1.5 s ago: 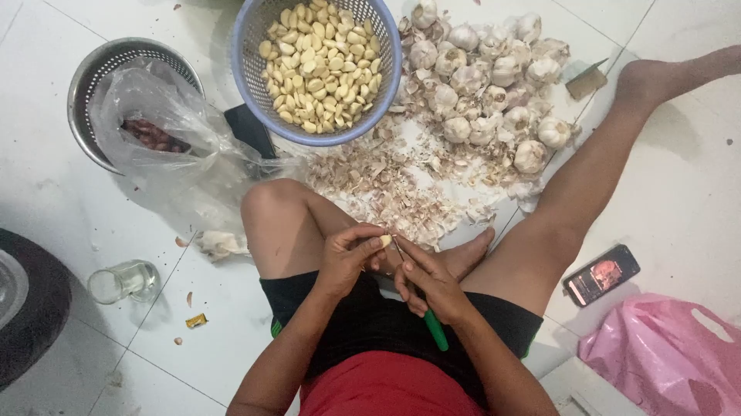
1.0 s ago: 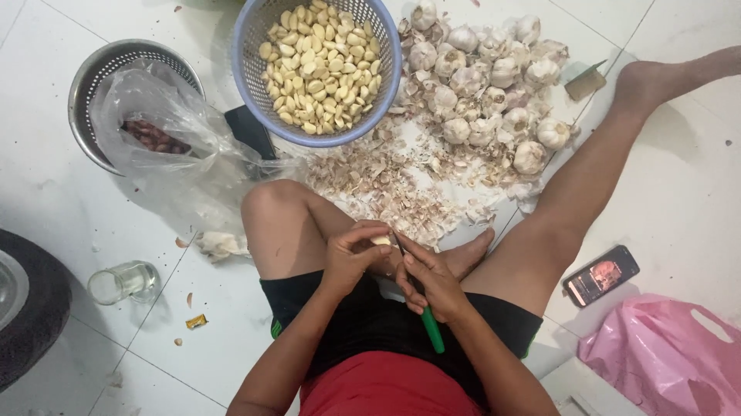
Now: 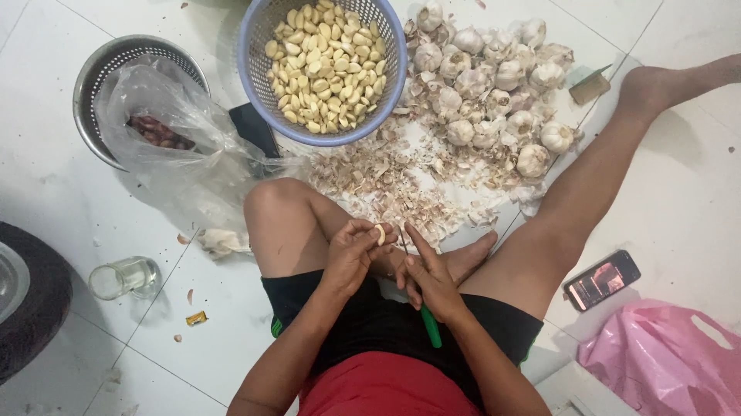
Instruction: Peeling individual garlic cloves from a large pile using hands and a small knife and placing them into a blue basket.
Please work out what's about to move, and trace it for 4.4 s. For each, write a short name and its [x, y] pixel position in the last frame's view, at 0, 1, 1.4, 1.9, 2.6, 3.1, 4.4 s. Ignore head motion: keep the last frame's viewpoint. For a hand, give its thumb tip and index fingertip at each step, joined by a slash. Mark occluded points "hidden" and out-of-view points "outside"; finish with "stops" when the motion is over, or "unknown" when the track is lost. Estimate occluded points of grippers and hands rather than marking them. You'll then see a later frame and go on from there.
small knife with green handle: [421, 294] [418, 295] [424, 293] [417, 297] [441, 285] [448, 278] [419, 261]
left hand: [375, 231]/[370, 226] [381, 235]/[378, 229] [376, 230]/[374, 232] [385, 234]/[381, 236] [370, 136]/[366, 125] [385, 178]/[388, 176] [401, 238]/[407, 222]
right hand: [410, 256]/[409, 225] [408, 254]/[402, 227] [415, 252]/[411, 226] [401, 263]/[398, 229] [443, 242]/[442, 224] [449, 235]/[446, 220] [408, 225]/[408, 221]

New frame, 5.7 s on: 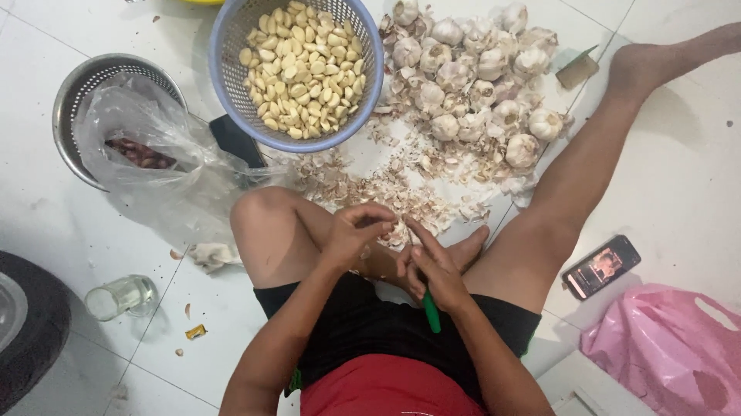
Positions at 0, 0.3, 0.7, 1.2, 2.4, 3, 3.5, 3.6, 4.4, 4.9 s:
small knife with green handle: [424, 285] [422, 292] [417, 300] [412, 301] [409, 295] [414, 296] [411, 301] [412, 302] [412, 302] [421, 300]
garlic clove: [396, 222] [392, 236] [387, 242] [386, 244] [387, 232] [385, 235] [377, 235] [376, 238] [373, 250] [372, 252]
left hand: [391, 227]/[390, 216] [390, 241]/[385, 231] [388, 250]/[383, 239] [386, 250]/[383, 245] [387, 240]/[385, 225] [385, 239]/[378, 224] [377, 241]/[373, 218] [378, 245]/[378, 232] [374, 252]/[373, 241] [376, 257]/[372, 243]
right hand: [416, 247]/[406, 218] [415, 251]/[404, 226] [404, 265]/[391, 237] [401, 261]/[390, 236] [404, 251]/[395, 227] [406, 253]/[398, 228] [394, 265]/[387, 236] [395, 264]/[384, 235] [390, 274]/[379, 242] [409, 263]/[397, 235]

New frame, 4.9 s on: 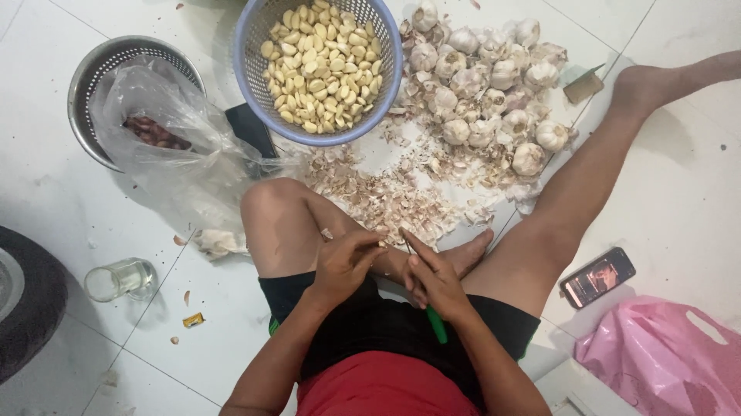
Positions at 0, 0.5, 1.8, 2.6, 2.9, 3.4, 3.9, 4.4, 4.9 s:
small knife with green handle: [425, 295] [416, 296] [414, 299] [415, 303] [413, 304] [414, 301] [420, 296] [415, 303] [415, 306]
right hand: [414, 258]/[404, 231] [395, 271]/[385, 239] [396, 271]/[387, 239] [396, 273]/[387, 235] [397, 272]/[388, 237] [398, 273]/[390, 240] [410, 258]/[403, 228] [400, 271]/[391, 235] [401, 270]/[389, 238]

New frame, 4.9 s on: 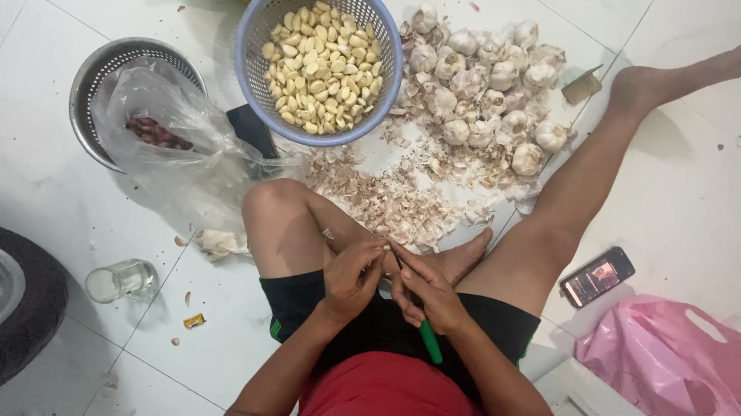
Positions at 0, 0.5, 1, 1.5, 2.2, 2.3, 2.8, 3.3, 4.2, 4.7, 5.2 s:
small knife with green handle: [418, 309] [419, 309] [417, 306] [422, 301] [416, 299] [416, 299] [424, 301] [417, 302] [419, 300] [435, 292] [446, 282]
left hand: [387, 250]/[385, 243] [387, 250]/[387, 243] [389, 246]/[387, 237] [386, 246]/[382, 234] [385, 250]/[385, 238] [385, 249]/[384, 238] [384, 248]/[380, 231] [384, 247]/[379, 238] [378, 233]/[382, 229] [323, 112]/[307, 102] [382, 208]/[386, 194]
right hand: [404, 273]/[392, 241] [403, 272]/[391, 242] [403, 266]/[395, 238] [409, 261]/[410, 225] [398, 275]/[390, 239] [400, 274]/[390, 239] [413, 263]/[412, 228] [405, 272]/[397, 237] [408, 263]/[400, 236] [432, 250]/[426, 232] [447, 243]/[451, 221]

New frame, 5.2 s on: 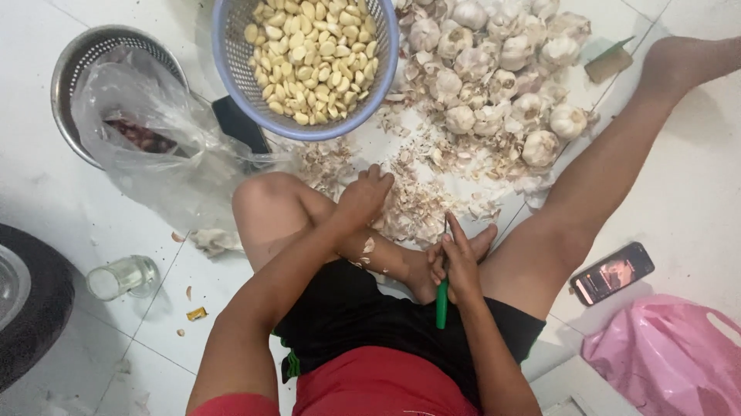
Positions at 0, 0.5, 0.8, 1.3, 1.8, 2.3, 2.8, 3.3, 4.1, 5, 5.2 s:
small knife with green handle: [443, 275] [448, 274] [453, 272] [469, 270] [471, 270] [458, 273] [427, 268] [429, 269] [431, 267] [427, 296] [422, 296]
garlic clove: hidden hidden hidden hidden hidden [399, 183] [403, 234] [408, 241] [405, 252] [405, 241] [404, 241]
left hand: [380, 195]/[384, 181] [353, 159]/[351, 161] [411, 210]/[423, 187] [374, 188]/[377, 185] [430, 172]/[430, 159] [399, 194]/[402, 177] [407, 251]/[410, 218] [393, 248]/[393, 223] [412, 260]/[408, 239] [398, 242]/[400, 234] [399, 244]/[400, 236]
right hand: [445, 235]/[451, 210] [452, 232]/[454, 213] [461, 232]/[462, 214] [485, 231]/[486, 213] [484, 230]/[484, 214] [467, 232]/[463, 214] [410, 241]/[410, 223] [414, 242]/[412, 235] [419, 240]/[416, 246] [427, 260]/[412, 232] [420, 263]/[408, 238]

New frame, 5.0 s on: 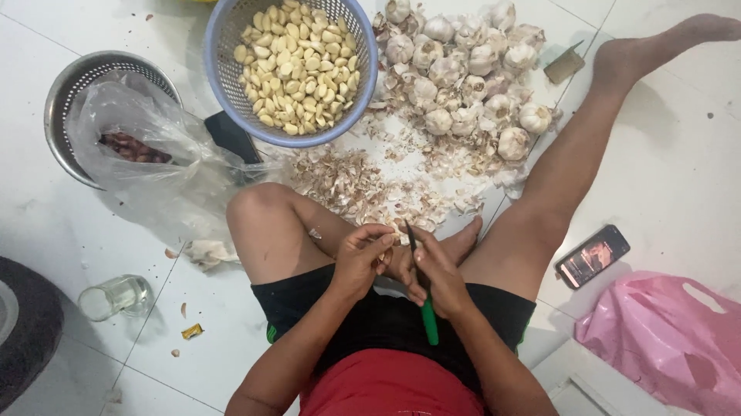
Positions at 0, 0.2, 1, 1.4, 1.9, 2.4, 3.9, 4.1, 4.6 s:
right hand: [419, 250]/[402, 226] [412, 254]/[399, 232] [415, 246]/[399, 230] [414, 253]/[399, 225] [412, 258]/[399, 231] [406, 260]/[394, 234] [408, 256]/[399, 230] [411, 256]/[404, 229] [403, 264]/[392, 232]

